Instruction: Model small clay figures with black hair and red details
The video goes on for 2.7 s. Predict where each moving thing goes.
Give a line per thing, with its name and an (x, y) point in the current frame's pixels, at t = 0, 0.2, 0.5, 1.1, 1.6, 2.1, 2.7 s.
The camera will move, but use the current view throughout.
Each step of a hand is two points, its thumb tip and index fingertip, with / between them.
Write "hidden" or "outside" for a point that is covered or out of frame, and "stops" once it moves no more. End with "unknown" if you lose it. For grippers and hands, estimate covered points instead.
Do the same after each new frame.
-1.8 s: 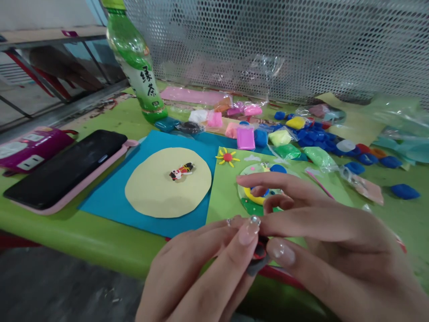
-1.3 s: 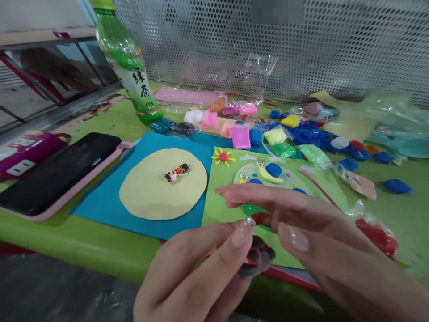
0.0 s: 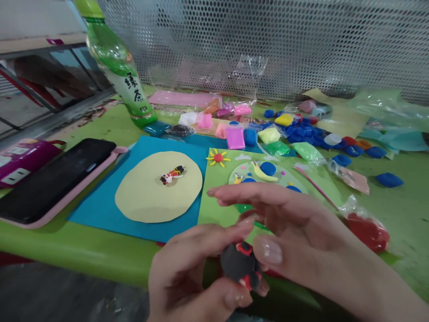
clay doll head with black hair and red ribbons: (241, 265) (242, 263) (237, 255) (247, 254) (227, 233) (228, 234) (235, 244)
left hand: (255, 289)/(252, 229) (258, 297)/(248, 233) (244, 280)/(244, 229) (258, 276)/(259, 225) (225, 240)/(221, 215) (234, 246)/(225, 211) (231, 251)/(231, 222)
right hand: (238, 239)/(223, 198) (235, 242)/(223, 199) (232, 238)/(228, 190) (234, 231)/(222, 194) (230, 222)/(213, 210) (222, 236)/(208, 222) (220, 280)/(212, 245)

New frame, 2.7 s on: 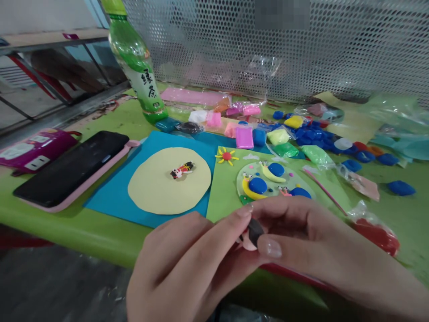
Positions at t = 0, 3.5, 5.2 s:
clay doll head with black hair and red ribbons: (251, 234) (253, 244) (251, 242)
left hand: (245, 242)/(246, 215) (246, 247)/(244, 218) (233, 239)/(239, 222)
right hand: (241, 265)/(230, 234) (246, 273)/(243, 214) (263, 247)/(242, 208)

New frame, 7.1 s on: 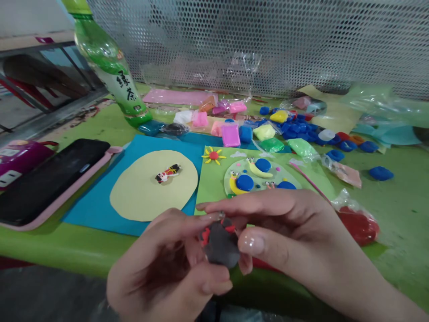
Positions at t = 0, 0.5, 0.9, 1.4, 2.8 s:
clay doll head with black hair and red ribbons: (221, 243) (226, 238) (233, 243) (234, 255) (225, 234)
left hand: (235, 255)/(212, 222) (232, 241)/(222, 209) (226, 245)/(230, 220) (224, 251)/(217, 231) (213, 237)/(221, 215)

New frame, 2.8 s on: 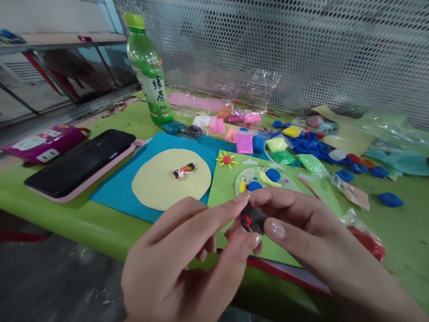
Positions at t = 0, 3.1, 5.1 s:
clay doll head with black hair and red ribbons: (253, 220) (244, 228) (245, 218)
right hand: (257, 226)/(249, 203) (241, 224)/(231, 213) (239, 236)/(242, 199)

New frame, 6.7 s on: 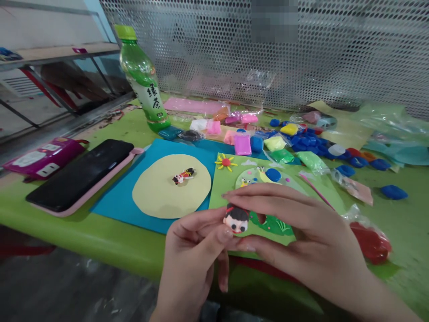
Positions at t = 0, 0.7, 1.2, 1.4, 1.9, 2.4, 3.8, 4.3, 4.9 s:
left hand: (233, 225)/(230, 213) (227, 224)/(232, 215) (229, 217)/(234, 212) (231, 217)/(236, 211) (232, 205)/(242, 223) (237, 215)/(231, 201) unknown
right hand: (233, 233)/(229, 206) (237, 224)/(232, 205) (242, 225)/(226, 207) (237, 225)/(228, 203) (238, 222)/(232, 206) (243, 219)/(232, 211) (236, 216)/(228, 209) unknown

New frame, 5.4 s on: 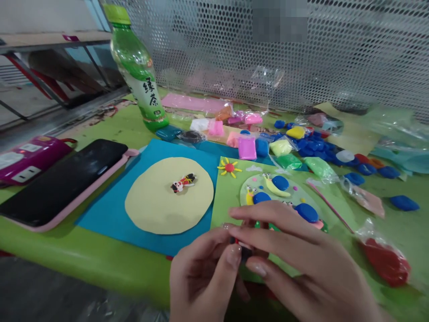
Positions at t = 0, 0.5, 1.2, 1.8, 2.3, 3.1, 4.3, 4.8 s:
clay doll head with black hair and red ribbons: (243, 250) (247, 244) (247, 240) (256, 247) (253, 254) (253, 239) (248, 236) (245, 245)
left hand: (235, 245)/(241, 234) (248, 255)/(245, 230) (252, 253)/(249, 235) (238, 251)/(250, 241) (227, 248)/(238, 236) (240, 239)/(237, 235) (236, 236)/(240, 224) (234, 241)/(235, 220)
right hand: (247, 246)/(230, 234) (249, 247)/(246, 236) (261, 227)/(245, 220) (250, 229)/(231, 226) (260, 226)/(235, 222) (248, 235)/(237, 239) (247, 236)/(235, 237) (252, 236)/(235, 261)

